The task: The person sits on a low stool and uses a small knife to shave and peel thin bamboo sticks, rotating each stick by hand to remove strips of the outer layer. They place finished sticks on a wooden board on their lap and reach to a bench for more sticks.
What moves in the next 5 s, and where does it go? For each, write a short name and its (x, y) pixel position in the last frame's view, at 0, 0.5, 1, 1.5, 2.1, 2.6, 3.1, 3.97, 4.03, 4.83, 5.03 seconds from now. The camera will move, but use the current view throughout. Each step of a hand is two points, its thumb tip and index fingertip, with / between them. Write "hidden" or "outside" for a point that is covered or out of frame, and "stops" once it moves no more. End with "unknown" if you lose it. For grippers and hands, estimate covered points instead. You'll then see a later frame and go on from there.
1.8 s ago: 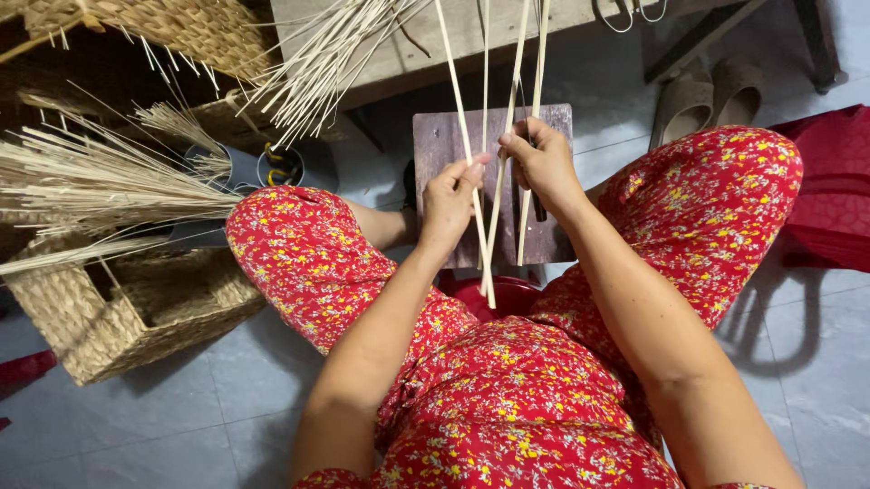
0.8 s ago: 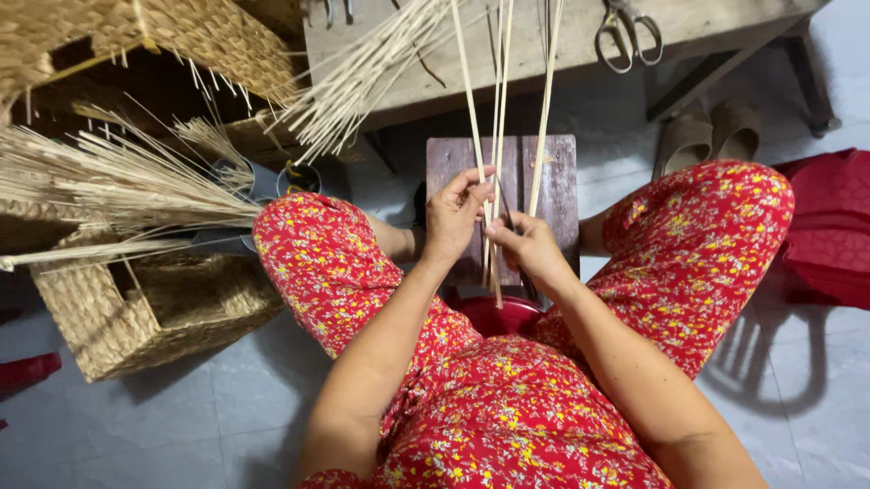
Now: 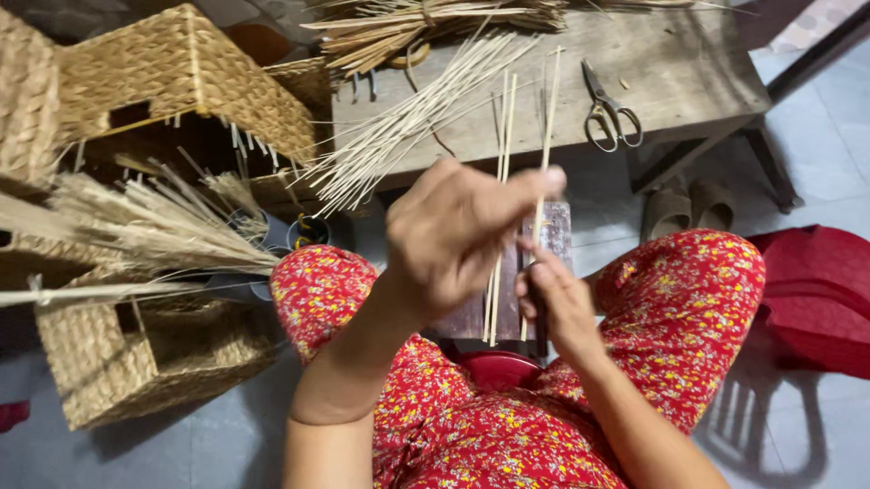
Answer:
small black-handled knife: (540, 299) (639, 268) (621, 268) (618, 273) (596, 267) (572, 262) (558, 286) (504, 312) (502, 315) (580, 264) (583, 222)
thin bamboo stick: (523, 238) (600, 184) (607, 201) (603, 213) (586, 221) (566, 217) (584, 205) (480, 168) (466, 172) (407, 145) (397, 139)
left hand: (538, 205)/(557, 171) (578, 213)/(611, 171) (587, 227)/(613, 188) (579, 236)/(610, 192) (575, 231)/(583, 208) (553, 217)/(554, 199) (581, 202)/(575, 187) (424, 64)/(411, 79) (382, 57)/(367, 71) (271, 48)/(282, 43) (291, 58)/(301, 54)
right hand: (540, 269)/(524, 245) (666, 257)/(659, 191) (641, 253)/(631, 204) (638, 257)/(625, 213) (612, 249)/(609, 217) (585, 238)/(575, 216) (555, 239)/(545, 216) (489, 285)/(489, 283) (489, 290)/(489, 289) (578, 211)/(583, 183) (559, 188)/(567, 157)

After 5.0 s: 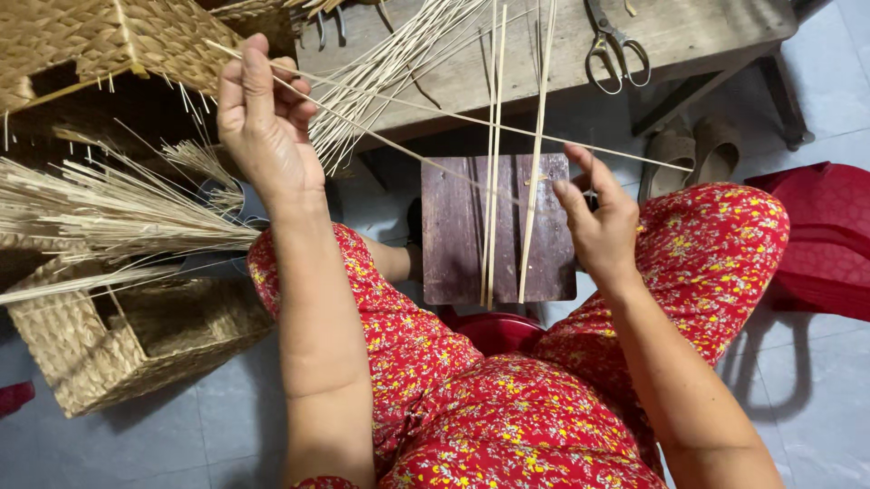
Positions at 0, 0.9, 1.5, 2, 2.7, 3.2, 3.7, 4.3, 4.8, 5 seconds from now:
small black-handled knife: (587, 217) (551, 70) (535, 238) (553, 211) (536, 253) (531, 231) (522, 260) (503, 291) (516, 256) (515, 251)
thin bamboo stick: (381, 139) (408, 184) (336, 144) (481, 138) (402, 121) (502, 142) (491, 147) (434, 161) (471, 140) (435, 61)
split bamboo strip: (455, 115) (452, 51) hidden hidden hidden hidden hidden hidden hidden hidden
left hand: (248, 57)/(259, 49) (312, 85)/(313, 70) (216, 69)/(209, 53) (437, 79)/(421, 55) outside (499, 128)/(512, 124) (491, 116)/(494, 114) (417, 58)/(411, 38) (474, 138)/(476, 120) (425, 85)/(427, 78)
right hand: (562, 181)/(570, 145) outside/(550, 9) (505, 240)/(507, 243) (528, 215)/(522, 220) (503, 239)/(503, 249) (516, 218)/(503, 225) (492, 243)/(486, 253) (469, 274)/(467, 287) (492, 229)/(478, 231) (492, 231)/(478, 230)

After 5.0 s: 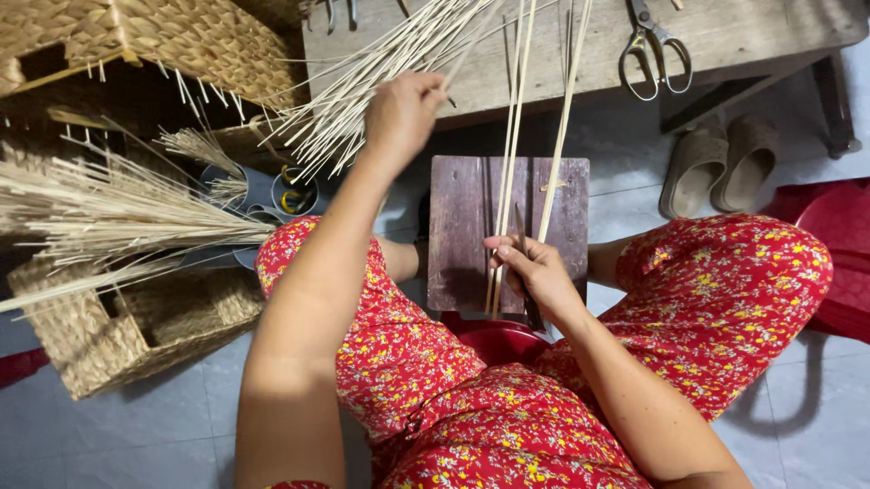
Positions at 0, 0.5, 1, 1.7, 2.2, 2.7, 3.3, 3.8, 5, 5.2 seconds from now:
small black-handled knife: (525, 269) (516, 274) (519, 279) (520, 289) (482, 333) (514, 327) (605, 308) (607, 309) (612, 306) (612, 303)
thin bamboo stick: (455, 68) (402, 66) hidden hidden hidden hidden hidden hidden hidden hidden
thin bamboo stick: (507, 149) (507, 149) (507, 149) (480, 170) (472, 229) (349, 212) (654, 272) (681, 275) (659, 276) (660, 276)
thin bamboo stick: (514, 152) (514, 152) (502, 164) (518, 185) stops
left hand: (443, 94)/(446, 85) (398, 60)/(400, 48) (489, 145)/(480, 146) (487, 148)/(483, 144) (506, 163)/(501, 153) (495, 130)/(497, 92) (536, 224)/(601, 192) (544, 234)/(608, 206) (532, 243)/(609, 219) (532, 243)/(609, 220)
right hand: (503, 247)/(489, 244) (492, 259)/(479, 254) (500, 253)/(485, 247) (503, 262)/(495, 243) (452, 293)/(443, 301) (450, 266)/(437, 256) (646, 292)/(643, 196) (642, 291)/(638, 211) (643, 285)/(631, 225) (644, 283)/(633, 226)

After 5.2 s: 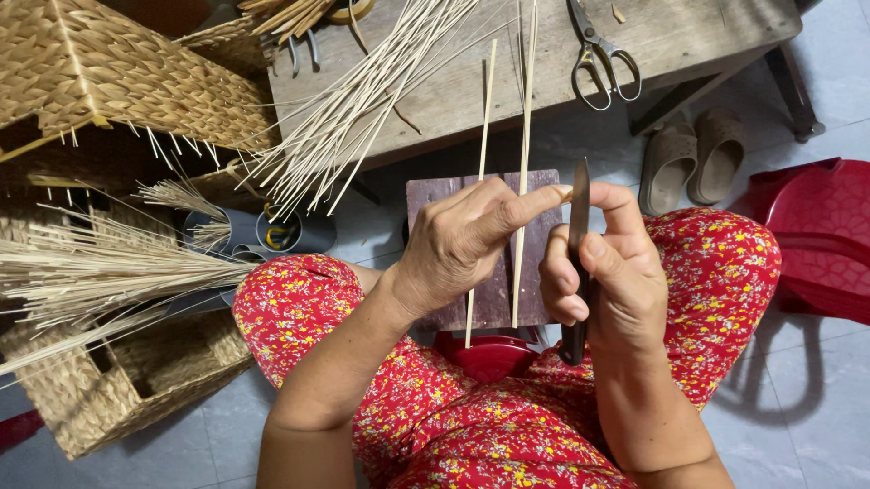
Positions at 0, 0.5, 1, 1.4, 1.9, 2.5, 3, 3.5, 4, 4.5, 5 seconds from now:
small black-handled knife: (576, 261) (579, 255) (563, 250) (537, 244) (516, 287) (512, 283) (490, 319) (498, 286) (501, 281) (507, 273) (489, 280)
thin bamboo stick: (563, 196) (567, 199) (547, 202) (529, 200) (543, 178) (491, 190) (453, 216) (469, 199) (469, 202) (376, 214) (354, 196)
split bamboo strip: hidden hidden hidden hidden hidden hidden hidden (475, 198) (475, 196) (500, 193) (477, 189)
left hand: (506, 222)/(559, 187) (514, 221)/(561, 190) (526, 216)/(532, 197) (511, 202)/(514, 172) (523, 190)/(523, 179) (489, 192)/(483, 153) (441, 131)/(450, 135) (467, 170)/(474, 155) (465, 180)/(469, 180) (373, 145)/(386, 144) (343, 145)/(356, 132)
right hand: (598, 239)/(586, 195) (600, 233)/(587, 200) (580, 223)/(571, 190) (548, 213)/(537, 193) (496, 235)/(492, 200) (487, 233)/(486, 233) (456, 274)/(458, 275) (475, 245)/(471, 245) (483, 245)/(484, 253) (492, 237)/(492, 238) (473, 249)/(472, 246)

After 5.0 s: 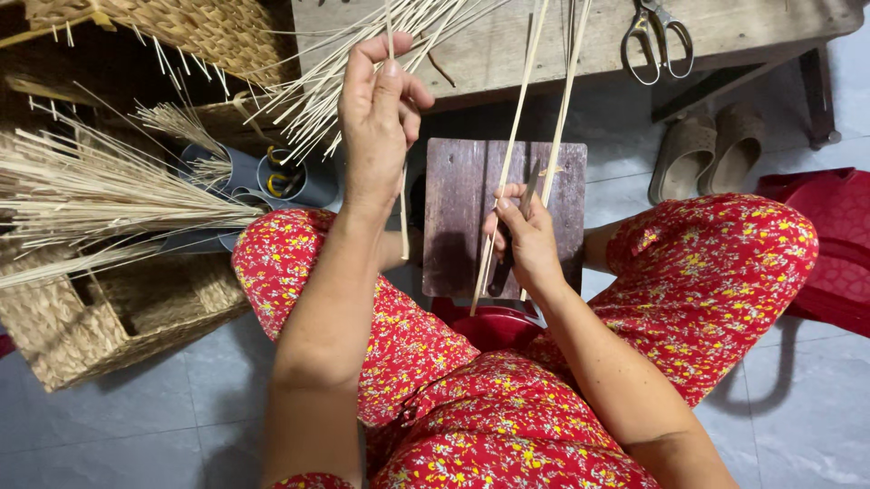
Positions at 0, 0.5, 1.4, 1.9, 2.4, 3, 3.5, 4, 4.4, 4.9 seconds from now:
small black-handled knife: (514, 231) (498, 157) (495, 243) (499, 236) (482, 273) (516, 266) (511, 302) (505, 294) (502, 290) (555, 253)
thin bamboo stick: (398, 122) (379, 132) (356, 124) (423, 143) (379, 159) (476, 159) (404, 142) (396, 165) (475, 222) (526, 174)
split bamboo strip: (514, 136) (489, 121) hidden hidden hidden hidden hidden hidden hidden hidden
left hand: (396, 63)/(409, 51) (357, 49)/(369, 34) (281, 29)/(293, 27) (387, 52)/(399, 41) (292, 34)/(299, 35) (450, 84)/(456, 75) outside (371, 46)/(363, 15) (351, 30)/outside (526, 237)/(551, 223)
right hand: (502, 198)/(500, 196) (486, 127)/(482, 128) (469, 234)/(461, 234) (458, 222)/(449, 213) (457, 267)/(451, 264) (494, 240)/(479, 233) (483, 295)/(472, 305) (482, 276)/(471, 265) (477, 268)/(470, 270) (542, 238)/(530, 245)

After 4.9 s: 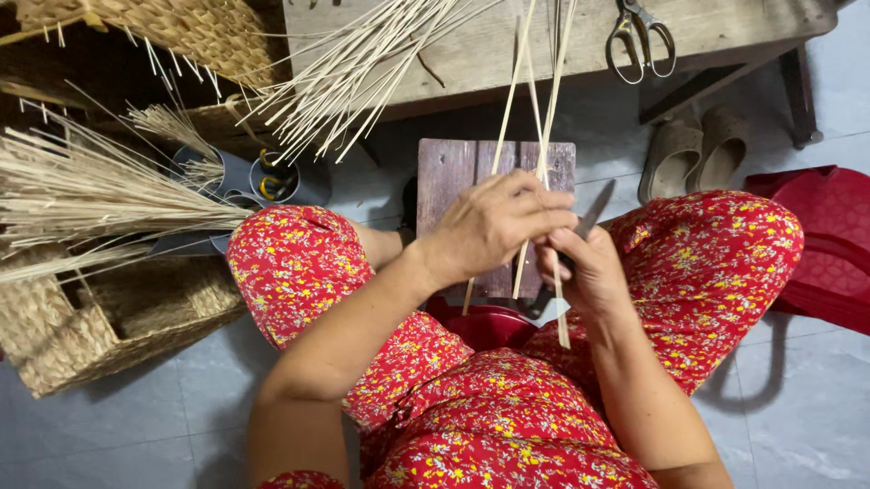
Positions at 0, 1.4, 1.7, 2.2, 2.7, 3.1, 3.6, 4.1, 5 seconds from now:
small black-handled knife: (571, 247) (609, 207) (571, 227) (557, 242) (555, 241) (552, 244) (552, 240) (544, 250) (545, 243)
thin bamboo stick: (544, 170) (399, 270) (400, 266) (400, 267) stops
left hand: (547, 230)/(573, 215) (538, 204)/(540, 184) (533, 192)/(535, 172) (533, 194)/(538, 168) (532, 190)/(539, 164) (524, 194)/(539, 165) (523, 196)/(538, 163) (523, 193)/(529, 173) (527, 184)/(525, 170)
right hand: (558, 233)/(546, 241) (638, 186)/(580, 155) (593, 206)/(577, 154) (578, 218)/(563, 167) (577, 217)/(565, 170) (574, 219)/(560, 173) (573, 212)/(558, 169) (567, 223)/(553, 177) (567, 208)/(551, 172)

